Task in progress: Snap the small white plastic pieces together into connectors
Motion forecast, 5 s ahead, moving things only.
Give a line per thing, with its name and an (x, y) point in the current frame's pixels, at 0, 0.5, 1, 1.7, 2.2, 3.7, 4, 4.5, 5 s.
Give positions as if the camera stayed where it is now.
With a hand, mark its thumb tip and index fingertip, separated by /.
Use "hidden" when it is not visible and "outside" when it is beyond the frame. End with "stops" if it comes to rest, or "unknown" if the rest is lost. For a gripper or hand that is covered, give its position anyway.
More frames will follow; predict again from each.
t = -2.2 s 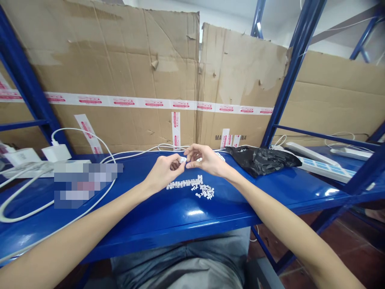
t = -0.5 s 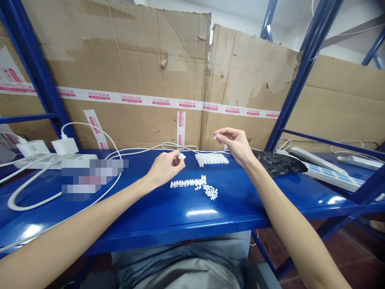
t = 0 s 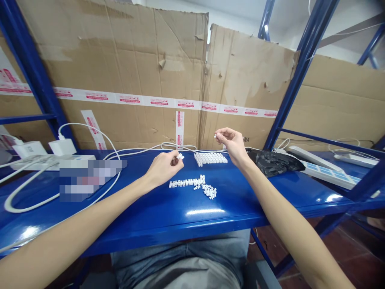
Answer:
white plastic connector body: (180, 157) (181, 157) (185, 160) (186, 161) (186, 163) (205, 157) hidden hidden hidden
small white plastic insert: (215, 135) (214, 138) (197, 151) (188, 160) hidden hidden hidden hidden hidden
left hand: (181, 160)/(174, 165) (180, 162)/(175, 165) (186, 165)/(181, 168) (189, 165)/(185, 171) (190, 167)/(185, 173) (183, 154)/(184, 161) (183, 155)/(184, 158) (182, 157)/(184, 159) (182, 159)/(184, 160)
right hand: (215, 134)/(216, 135) (213, 136)/(215, 136) (198, 151)/(200, 150) (186, 160)/(188, 160) (184, 161)/(189, 162) (203, 159)/(203, 161) (209, 169)/(207, 164) stops

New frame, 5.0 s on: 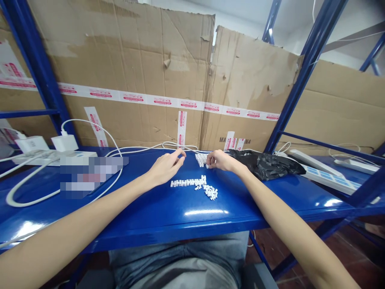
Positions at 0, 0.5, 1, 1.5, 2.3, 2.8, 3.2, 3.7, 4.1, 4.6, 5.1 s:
white plastic connector body: (203, 178) (203, 178) (203, 178) (204, 177) (206, 173) (197, 156) (191, 158) (189, 159) (189, 160) stops
small white plastic insert: hidden hidden hidden hidden hidden hidden hidden hidden hidden (196, 189) (194, 160)
left hand: (185, 159)/(186, 160) (184, 159)/(186, 161) (184, 160)/(186, 162) (184, 160)/(186, 162) (185, 160)/(186, 162) (187, 157)/(189, 161) (193, 157)/(194, 164) (194, 159)/(192, 163) (194, 161)/(191, 166) (191, 159)/(188, 161) (192, 160)/(189, 162)
right hand: (210, 167)/(208, 167) (209, 167)/(207, 166) (207, 162)/(204, 161) (202, 176)/(205, 174) (206, 174)/(205, 173) (197, 159)/(195, 155) (191, 160)/(192, 157) (189, 162)/(188, 159) (193, 160)/(192, 160) (197, 192)/(194, 193) (195, 160)/(195, 161)

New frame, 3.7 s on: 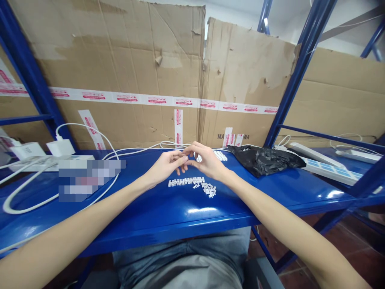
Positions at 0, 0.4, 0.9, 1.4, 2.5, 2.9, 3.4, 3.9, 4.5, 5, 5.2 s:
small white plastic insert: hidden hidden (194, 188) (190, 159) (192, 154) (188, 159) (188, 159) hidden hidden hidden hidden
left hand: (190, 158)/(189, 162) (190, 159)/(188, 164) (187, 157)/(185, 160) (188, 159)/(186, 161) (191, 160)/(186, 163) (192, 165)/(187, 160) (192, 165)/(186, 162) (191, 163)/(187, 162) stops
right hand: (185, 161)/(184, 158) (190, 158)/(188, 158) (195, 191)/(193, 192) (191, 158)/(192, 160) (191, 156)/(192, 153) (187, 159)/(190, 156) (187, 158)/(190, 157) (184, 161)/(186, 157) (184, 157)/(186, 151) (186, 157)/(188, 150) (185, 155)/(195, 149)

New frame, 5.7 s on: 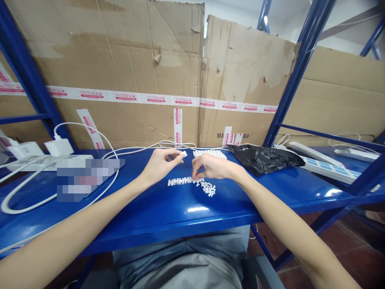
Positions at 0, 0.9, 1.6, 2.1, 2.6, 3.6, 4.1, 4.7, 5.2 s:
small white plastic insert: hidden (196, 188) (199, 143) (193, 152) (189, 156) (189, 155) (190, 155) (190, 155) hidden
left hand: (187, 155)/(187, 158) (188, 157)/(187, 163) (186, 154)/(184, 162) (189, 157)/(186, 168) (189, 157)/(186, 169) (190, 157)/(187, 167) stops
right hand: (196, 180)/(194, 182) (197, 189)/(195, 191) (201, 141)/(199, 144) (190, 154)/(193, 155) (185, 158)/(191, 155) (188, 157)/(191, 155) (190, 157)/(191, 155) (190, 157)/(193, 153) (188, 157)/(189, 156)

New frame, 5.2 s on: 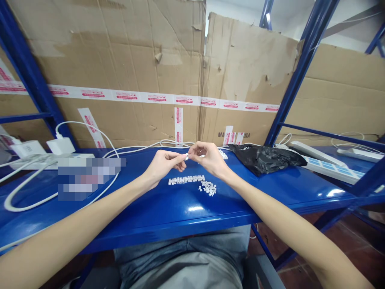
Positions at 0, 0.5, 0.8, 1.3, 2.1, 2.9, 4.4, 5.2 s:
white plastic connector body: (186, 157) (186, 155) (186, 154) (186, 153) (186, 154) (212, 152) hidden hidden
white plastic connector body: hidden hidden hidden hidden (203, 178) (203, 178) (205, 172) (180, 157)
left hand: (190, 156)/(187, 165) (191, 156)/(187, 163) (191, 157)/(187, 164) (191, 157)/(187, 164) (190, 157)/(186, 163) (187, 154)/(187, 162) (183, 153)/(185, 159) (187, 157)/(183, 158)
right hand: (188, 156)/(189, 155) (187, 156)/(186, 155) (187, 156)/(186, 153) (187, 156)/(186, 153) (186, 156)/(186, 154) (215, 152)/(210, 154) (206, 177)/(205, 172) (201, 192)/(199, 192)

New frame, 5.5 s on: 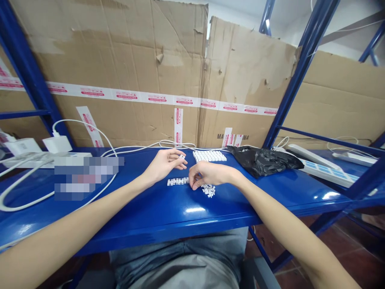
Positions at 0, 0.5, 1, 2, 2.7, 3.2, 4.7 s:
small white plastic insert: (192, 187) (192, 158) (190, 158) (188, 158) hidden hidden hidden
left hand: (189, 159)/(186, 157) (190, 163)/(191, 159) (190, 162)/(191, 155) (191, 159)/(189, 167) (188, 157)/(187, 164) (191, 160)/(190, 152) (183, 163)/(179, 166)
right hand: (193, 190)/(193, 192) (191, 155)/(193, 162) (189, 158)/(190, 158) (187, 158)/(188, 157) (186, 158)/(187, 159) (185, 158)/(188, 157) (204, 185)/(204, 182)

